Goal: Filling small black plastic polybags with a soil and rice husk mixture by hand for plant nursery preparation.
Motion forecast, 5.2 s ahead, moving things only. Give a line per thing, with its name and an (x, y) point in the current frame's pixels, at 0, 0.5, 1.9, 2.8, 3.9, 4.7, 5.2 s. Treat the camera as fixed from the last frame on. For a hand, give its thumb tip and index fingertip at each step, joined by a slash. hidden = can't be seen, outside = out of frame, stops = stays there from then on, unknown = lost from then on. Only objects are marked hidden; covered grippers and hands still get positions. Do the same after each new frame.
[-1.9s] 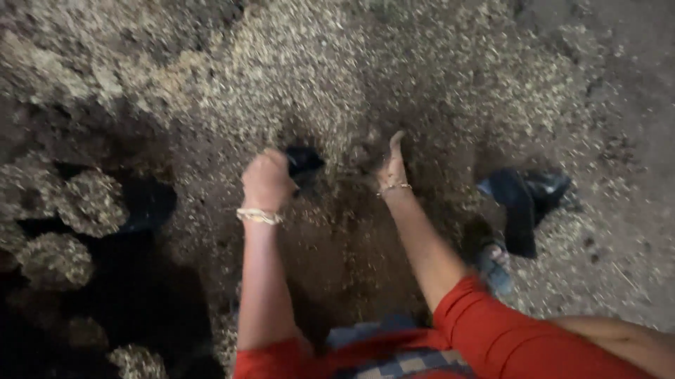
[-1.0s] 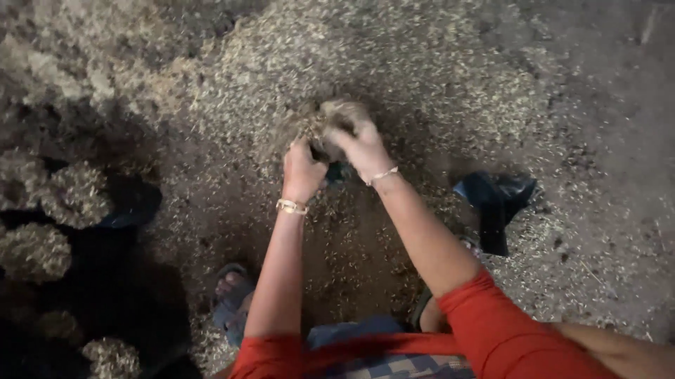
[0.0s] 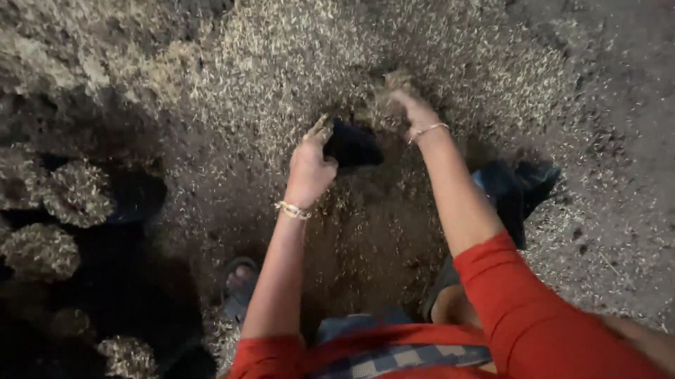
black plastic polybag: (351, 145) (337, 151) (332, 156) (306, 127) (333, 151) (328, 145) (333, 149)
left hand: (330, 161)/(333, 128) (323, 144)/(324, 122) (327, 162)/(326, 156) (300, 157)/(290, 109) (318, 157)/(319, 139) (309, 152)/(311, 131) (310, 148)/(302, 146)
right hand: (385, 92)/(391, 97) (334, 121)/(333, 105) (340, 108)/(342, 115) (319, 201)/(306, 190) (357, 99)/(368, 91) (358, 103)/(356, 101) (345, 147)/(360, 109)

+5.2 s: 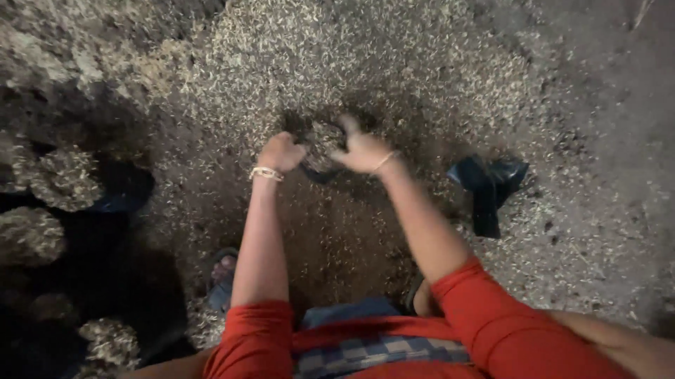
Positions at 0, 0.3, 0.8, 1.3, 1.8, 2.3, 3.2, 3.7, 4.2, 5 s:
black plastic polybag: (323, 149) (318, 139) (324, 144) (318, 154) (323, 161) (320, 149) (315, 149) (315, 153) (321, 157) (314, 160)
left hand: (300, 149)/(293, 147) (292, 147)/(287, 150) (300, 155)/(293, 158) (297, 164)/(290, 168) (305, 169)/(312, 154) (297, 158)/(309, 128) (295, 157)/(285, 160) (291, 157)/(285, 158) (305, 148)/(290, 141) (301, 153)/(304, 135)
right hand: (334, 147)/(349, 111) (338, 127)/(340, 101) (344, 138)/(340, 117) (335, 136)/(344, 128) (327, 139)/(335, 115) (307, 124)/(326, 93) (335, 147)/(336, 126) (337, 145)/(334, 123) (354, 163)/(356, 130) (316, 137)/(309, 108)

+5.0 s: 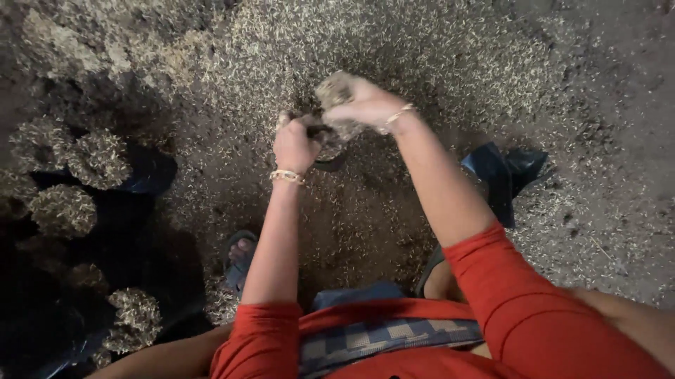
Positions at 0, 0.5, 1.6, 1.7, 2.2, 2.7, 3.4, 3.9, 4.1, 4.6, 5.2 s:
black plastic polybag: (329, 145) (323, 146) (328, 136) (329, 134) (324, 141) (302, 131) (210, 131) (118, 227) (120, 236) stops
black plastic polybag: (525, 166) (525, 166) (525, 166) (525, 166) (525, 166) (525, 166) (525, 166) (525, 166) (525, 166) (525, 166) (489, 125)
flat black plastic polybag: (496, 184) (496, 184) (496, 184) (496, 184) (496, 184) (496, 184) (496, 184) (496, 184) (496, 184) (496, 184) (483, 132)
left hand: (316, 138)/(320, 119) (302, 140)/(308, 123) (319, 135)/(285, 116) (330, 138)/(303, 119) (308, 133)/(302, 114) (292, 124)/(278, 148) (200, 133)/(202, 139) (119, 213)/(125, 223) (189, 179)/(178, 200) (317, 146)/(297, 157) (406, 115)/(406, 126)
right hand: (332, 120)/(325, 91) (326, 129)/(318, 124) (360, 133)/(358, 104) (356, 150)/(353, 109) (330, 128)/(322, 110) (321, 103)/(316, 91) (343, 133)/(374, 128) (369, 144)/(383, 149) (379, 151)/(390, 137) (490, 108)/(497, 101) (503, 113)/(506, 103)

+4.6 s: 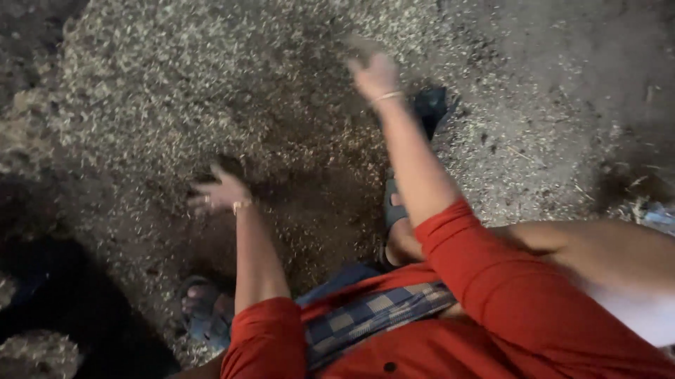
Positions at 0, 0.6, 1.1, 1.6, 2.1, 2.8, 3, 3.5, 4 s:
black plastic polybag: (432, 105) (342, 92) (233, 164) (210, 219) (221, 125) (198, 152) (191, 150) (260, 138) (307, 121)
flat black plastic polybag: (425, 118) (335, 101) (243, 166) (219, 203) (233, 114) (218, 136) (216, 116) (375, 34) (434, 162)
left hand: (210, 166)/(196, 184) (269, 109)/(282, 114) (237, 129)/(234, 118) (199, 194)/(212, 182) (168, 122)/(193, 122) (192, 118)/(192, 115) (183, 120)/(184, 119) (245, 119)/(249, 117) (300, 141)/(298, 126)
right hand: (353, 66)/(357, 55) (365, 68)/(364, 56) (255, 107)/(245, 80) (239, 87)/(232, 99) (240, 111)/(238, 94) (214, 139)/(220, 121) (213, 122)/(231, 109) (383, 26)/(395, 22) (314, 89)/(300, 71)

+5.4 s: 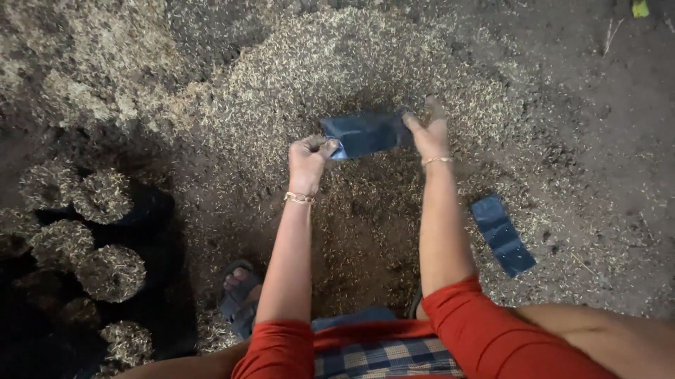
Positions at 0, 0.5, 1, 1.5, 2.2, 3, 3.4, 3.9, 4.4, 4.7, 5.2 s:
black plastic polybag: (366, 135) (341, 160) (340, 187) (326, 160) (324, 172) (325, 156) (295, 146) (322, 175) (322, 173) (326, 183) (266, 144)
left hand: (333, 141)/(331, 144) (341, 164)/(331, 161) (316, 177)/(312, 168) (303, 175)/(305, 171) (310, 191)/(309, 174) (310, 173)/(306, 147) (287, 169)/(283, 136) (309, 187)/(307, 173) (315, 180)/(315, 172) (319, 183)/(320, 180) (257, 170)/(250, 137)
right hand: (403, 117)/(428, 99) (343, 157)/(350, 153) (360, 193)/(359, 185) (346, 98)/(368, 81) (350, 128)/(360, 130) (370, 142)/(356, 161) (378, 199)/(368, 195) (355, 133)/(351, 146) (353, 124)/(353, 127) (324, 133)/(326, 127) (297, 189)/(290, 183)

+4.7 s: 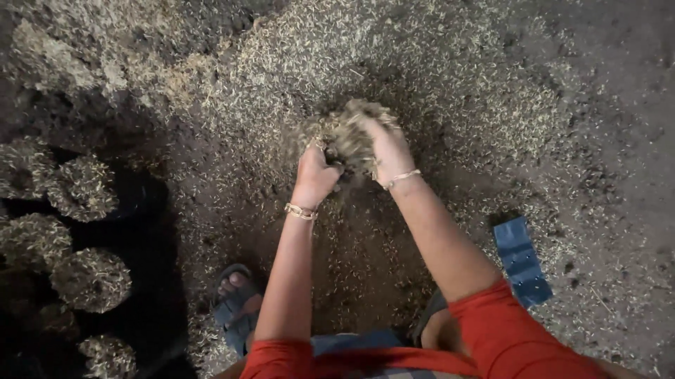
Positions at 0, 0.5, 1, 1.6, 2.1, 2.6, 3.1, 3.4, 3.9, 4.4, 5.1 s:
black plastic polybag: (344, 168) (289, 121) (236, 117) (323, 104) (353, 146) (357, 151) (370, 152) (362, 146) (353, 167) (348, 155) (344, 145)
left hand: (337, 167)/(337, 163) (275, 153)/(268, 111) (226, 139)/(221, 108) (317, 129)/(310, 98) (339, 156)/(336, 130) (342, 143)/(344, 133) (353, 149)/(356, 129) (350, 149)/(352, 132) (352, 150)/(348, 134) (341, 155)/(342, 143) (329, 152)/(326, 139)
right hand: (353, 112)/(354, 103) (310, 171)/(302, 162) (325, 177)/(326, 163) (329, 230)/(316, 220) (443, 112)/(412, 130) (460, 151)/(434, 165) (444, 119)/(428, 127) (426, 125)/(418, 125) (379, 118)/(381, 106) (356, 151)/(355, 151) (367, 137)/(365, 120)

